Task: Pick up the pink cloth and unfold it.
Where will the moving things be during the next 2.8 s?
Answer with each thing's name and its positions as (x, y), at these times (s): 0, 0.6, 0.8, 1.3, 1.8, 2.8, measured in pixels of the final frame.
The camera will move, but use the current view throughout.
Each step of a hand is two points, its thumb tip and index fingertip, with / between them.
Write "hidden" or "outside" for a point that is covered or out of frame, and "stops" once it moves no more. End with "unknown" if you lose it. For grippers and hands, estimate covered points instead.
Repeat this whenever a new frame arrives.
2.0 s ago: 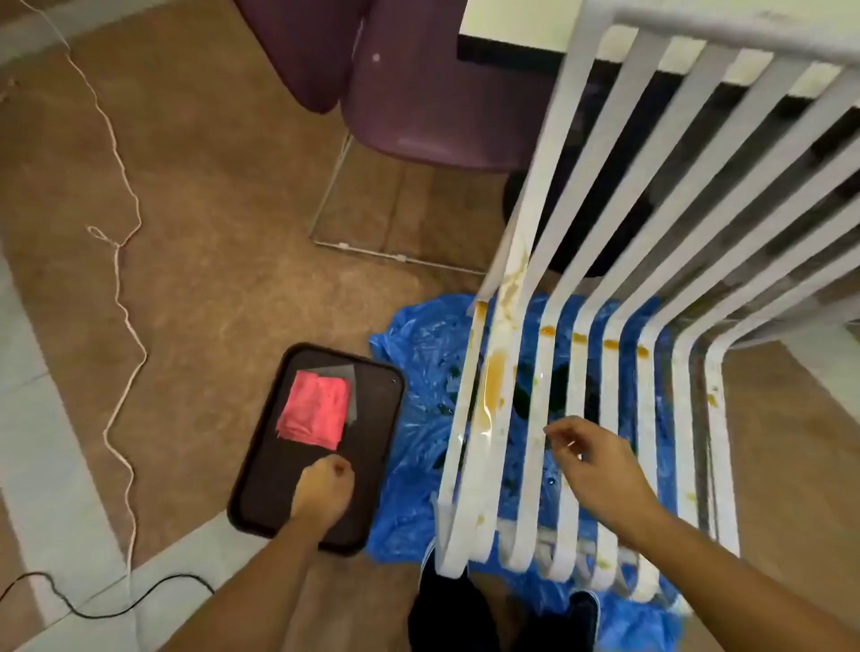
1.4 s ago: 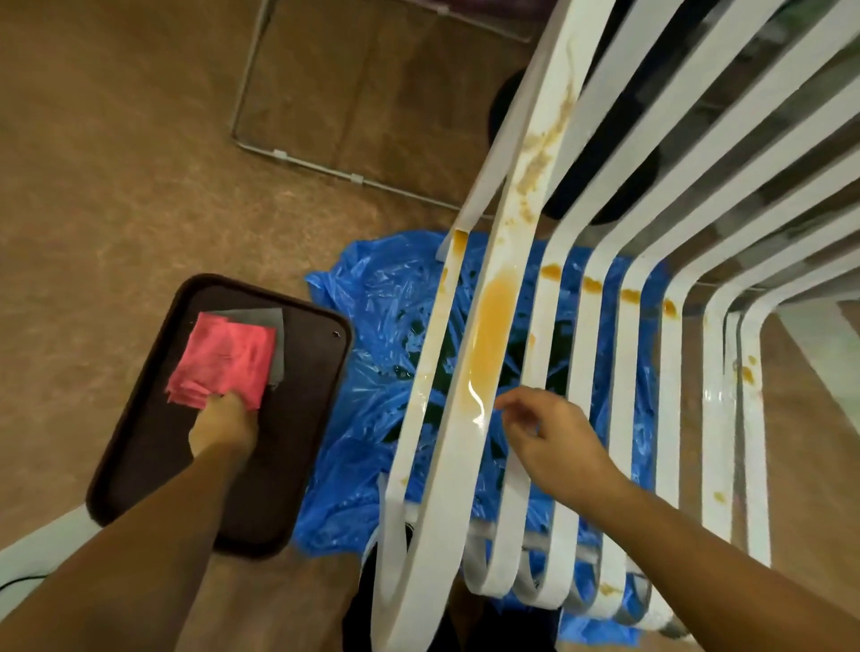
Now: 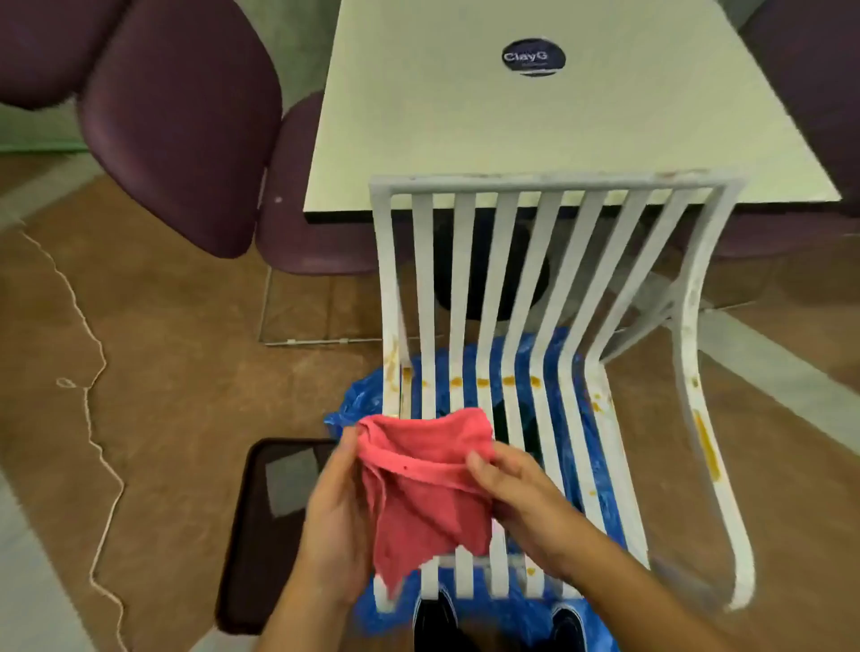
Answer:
pink cloth: (425, 487) (697, 469) outside outside outside hidden
left hand: (375, 423)/(418, 432) (627, 429)/(592, 400) (691, 497)/(635, 435) (845, 613)/(703, 471) outside unknown
right hand: (454, 451)/(437, 453) (668, 459)/(627, 417) outside/(789, 399) outside outside unknown

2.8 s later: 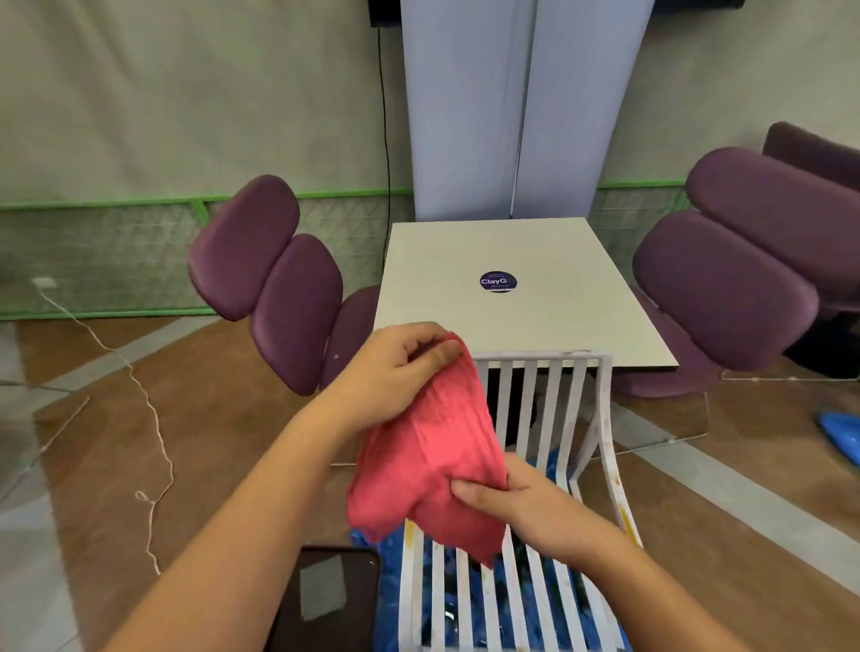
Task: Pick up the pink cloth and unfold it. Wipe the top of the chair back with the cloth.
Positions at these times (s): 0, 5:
left hand: (457, 346)/(464, 357) (421, 417)/(410, 422)

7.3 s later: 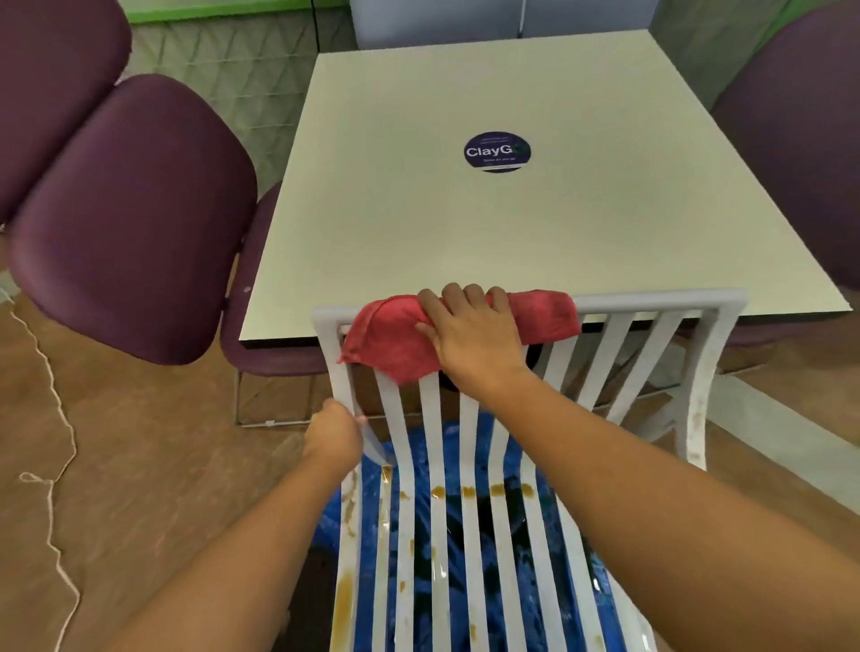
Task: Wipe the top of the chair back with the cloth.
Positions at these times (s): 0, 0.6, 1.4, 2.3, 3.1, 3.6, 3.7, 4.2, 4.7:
pink cloth: (450, 332) (653, 325) (532, 328) (352, 347) (344, 357) (352, 452) (347, 483) (336, 459) (326, 374)
left hand: (354, 418)/(336, 422) (356, 416)/(336, 426) (356, 416)/(337, 419) (290, 345)/(273, 328) (306, 399)/(317, 415) (314, 492)/(318, 513) (313, 519)/(315, 544) (300, 487)/(305, 501) (284, 416)/(291, 428)
right hand: (425, 319)/(434, 298) (639, 309)/(646, 290) (507, 305)/(524, 298) (290, 341)/(300, 324) (308, 365)/(288, 325) (328, 462)/(319, 426) (329, 488)/(324, 452) (327, 447)/(308, 413) (309, 368)/(289, 327)

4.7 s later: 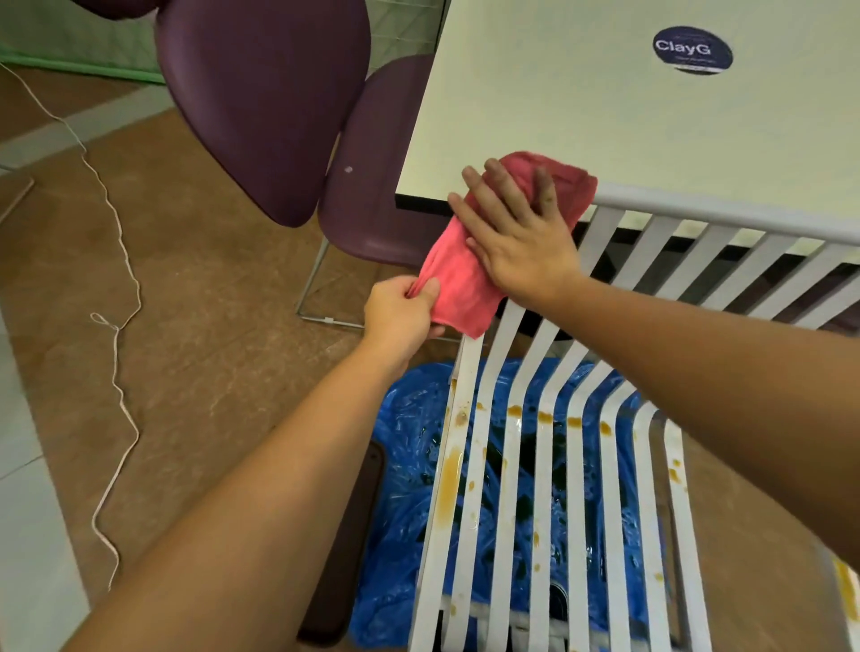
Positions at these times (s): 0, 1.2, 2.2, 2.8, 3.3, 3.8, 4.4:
pink cloth: (490, 245) (462, 316) (422, 592) (424, 551) (440, 529) (447, 481) (455, 426)
left hand: (435, 281)/(441, 294) (424, 348)/(432, 358) (387, 599)/(372, 588) (367, 586)/(378, 575) (382, 604)/(379, 590) (373, 587)/(375, 574) (388, 606)/(402, 616)
right hand: (471, 236)/(461, 185) (456, 307)/(445, 264) (415, 557)/(412, 520) (408, 567)/(415, 558) (422, 511)/(436, 498) (418, 514)/(470, 466) (443, 423)/(449, 436)

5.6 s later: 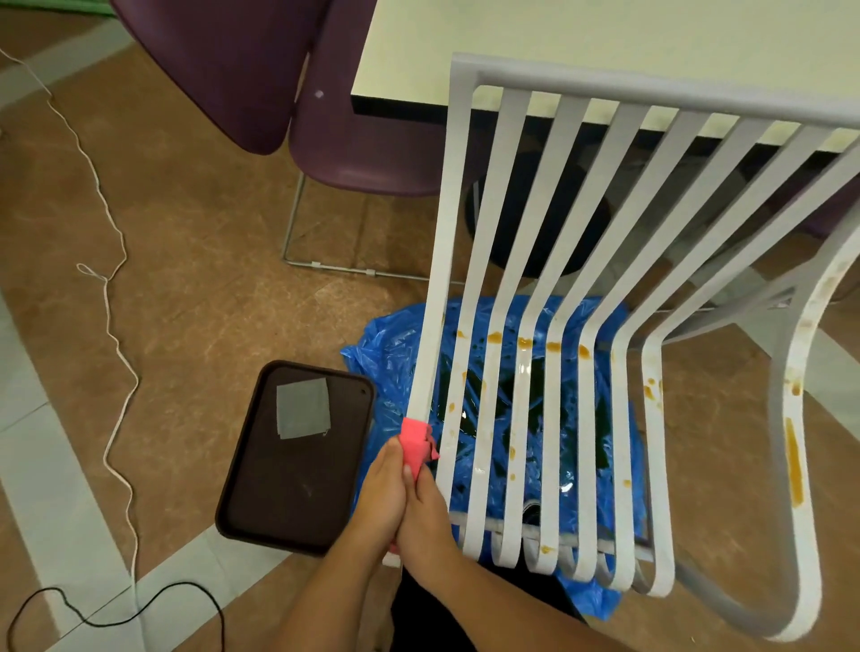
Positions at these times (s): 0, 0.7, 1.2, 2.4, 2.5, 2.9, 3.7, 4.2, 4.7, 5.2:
pink cloth: (415, 450) (433, 303) (412, 454) (400, 481) (403, 448) (426, 278) (413, 379) (424, 323) (420, 338) (425, 359)
left hand: (395, 446)/(418, 462) (429, 324)/(432, 328) (404, 475)/(402, 462) (395, 513)/(405, 513) (396, 472)/(409, 467) (406, 467)/(415, 500) (402, 473)/(398, 515) (402, 474)/(420, 498) (400, 473)/(418, 496) (404, 471)/(414, 509)
right hand: (398, 470)/(381, 474) (439, 306)/(426, 313) (413, 438)/(405, 461) (402, 470)/(391, 483) (411, 436)/(399, 454) (433, 252)/(432, 269) (422, 357)/(417, 371) (400, 351)/(416, 336) (402, 338)/(406, 354) (418, 370)/(422, 395)

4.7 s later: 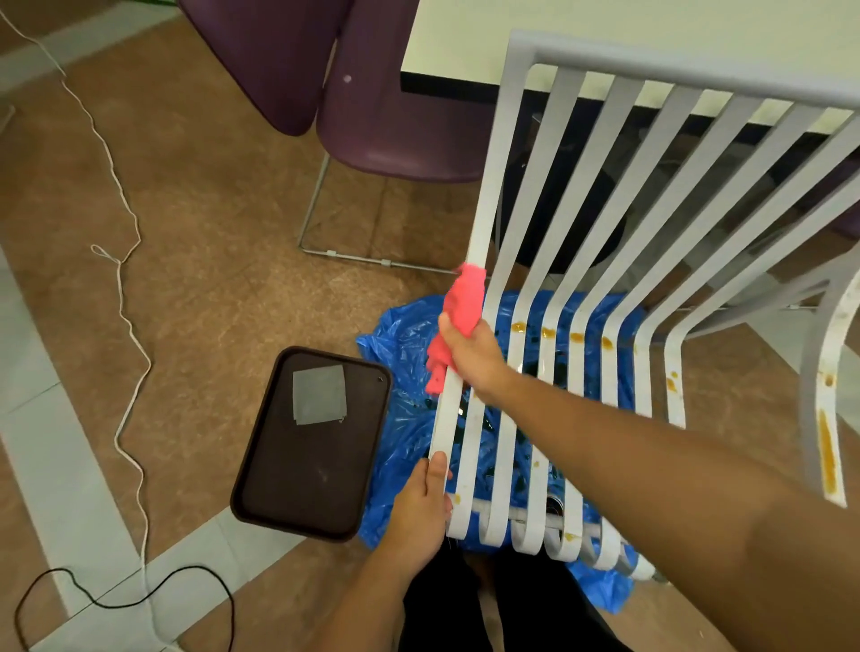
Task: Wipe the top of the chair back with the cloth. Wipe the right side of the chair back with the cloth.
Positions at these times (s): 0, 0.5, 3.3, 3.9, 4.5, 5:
pink cloth: (457, 320) (461, 341) outside (814, 271) (850, 247) (795, 370)
left hand: (436, 453)/(452, 477) (439, 451)/(448, 489) outside/(828, 102) outside/(822, 116) outside/(824, 111) outside/(831, 111)
right hand: (440, 319)/(441, 335) (454, 351)/(457, 377) outside outside/(836, 247) outside (823, 343)/(796, 349)

